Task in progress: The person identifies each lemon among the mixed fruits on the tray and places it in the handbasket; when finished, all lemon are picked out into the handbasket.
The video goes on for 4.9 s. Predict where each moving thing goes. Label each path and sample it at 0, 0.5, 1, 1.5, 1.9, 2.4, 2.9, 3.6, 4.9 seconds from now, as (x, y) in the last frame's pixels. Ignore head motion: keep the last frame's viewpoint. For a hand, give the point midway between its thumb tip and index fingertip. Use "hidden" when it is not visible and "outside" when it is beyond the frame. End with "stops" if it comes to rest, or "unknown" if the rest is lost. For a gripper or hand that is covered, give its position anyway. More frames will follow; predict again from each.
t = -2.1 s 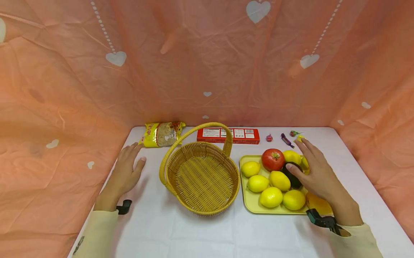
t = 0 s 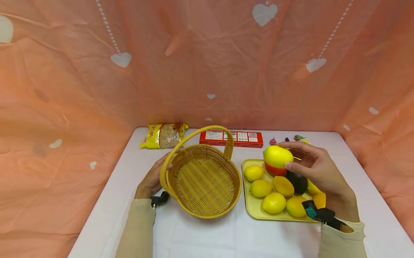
yellow lemon: (278, 156) (229, 177) (209, 198) (203, 203) stops
yellow lemon: (314, 187) (314, 187) (314, 187) (314, 187) (314, 187) (314, 187) (314, 187) (314, 187) (294, 171)
right hand: (280, 155) (230, 175) (205, 196) (198, 204) (197, 202) (207, 192) (257, 176) (317, 173) (296, 171)

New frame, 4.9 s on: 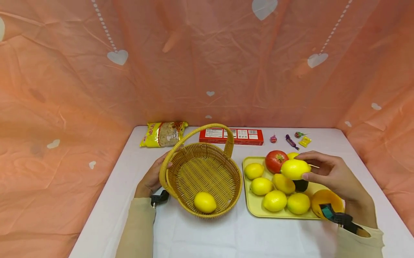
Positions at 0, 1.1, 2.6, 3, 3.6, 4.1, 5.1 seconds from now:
yellow lemon: (296, 169) (212, 203) (213, 197) stops
yellow lemon: (293, 156) (293, 156) (293, 156) (296, 158) (303, 156) (281, 157) (239, 254)
right hand: (297, 168) (209, 203) (300, 152) (297, 156) (303, 152) (283, 155) (225, 203)

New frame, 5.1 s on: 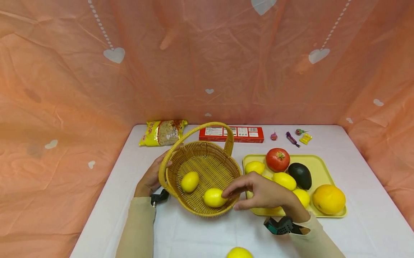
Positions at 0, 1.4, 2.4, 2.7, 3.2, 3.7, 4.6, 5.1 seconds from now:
yellow lemon: (240, 254) (238, 231) (226, 189) (219, 198) (201, 202) stops
right hand: (226, 202) (233, 231) (221, 190) (214, 198) (200, 196) (261, 188) (295, 198) (293, 201)

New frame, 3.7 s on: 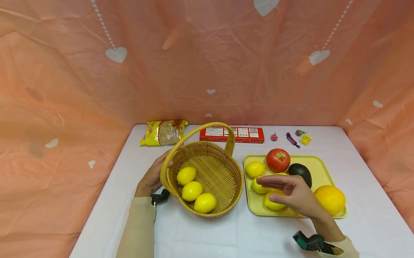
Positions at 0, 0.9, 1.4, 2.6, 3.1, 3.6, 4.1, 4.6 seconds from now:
yellow lemon: (302, 198) (303, 199) (301, 201) (286, 190) (246, 187) (222, 199) stops
right hand: (262, 188) (295, 199) (293, 201) (284, 186) (244, 184) (216, 199) (208, 198) (258, 189)

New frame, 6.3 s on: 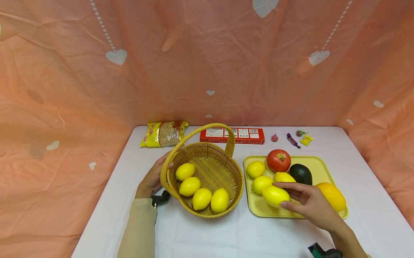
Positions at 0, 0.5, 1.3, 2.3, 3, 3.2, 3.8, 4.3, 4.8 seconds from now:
yellow lemon: (276, 196) (247, 190) (231, 193) (206, 205) (199, 204) stops
yellow lemon: (285, 179) (285, 179) (285, 179) (285, 179) (285, 179) (285, 179) (285, 179) (288, 183) (288, 191)
right hand: (274, 194) (247, 187) (225, 193) (199, 205) (223, 191) (245, 185) (285, 181) (283, 181) (283, 189)

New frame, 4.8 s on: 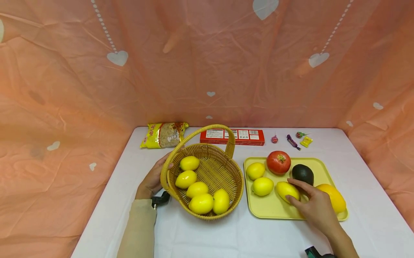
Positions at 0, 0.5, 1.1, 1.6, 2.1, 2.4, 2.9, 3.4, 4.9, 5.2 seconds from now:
yellow lemon: (288, 192) (287, 193) (256, 186) (225, 200) (203, 204) (202, 204) (213, 203) stops
right hand: (283, 190) (283, 190) (255, 185) (221, 198) (198, 205) (196, 205) (202, 197) (236, 181) (257, 187) (259, 178)

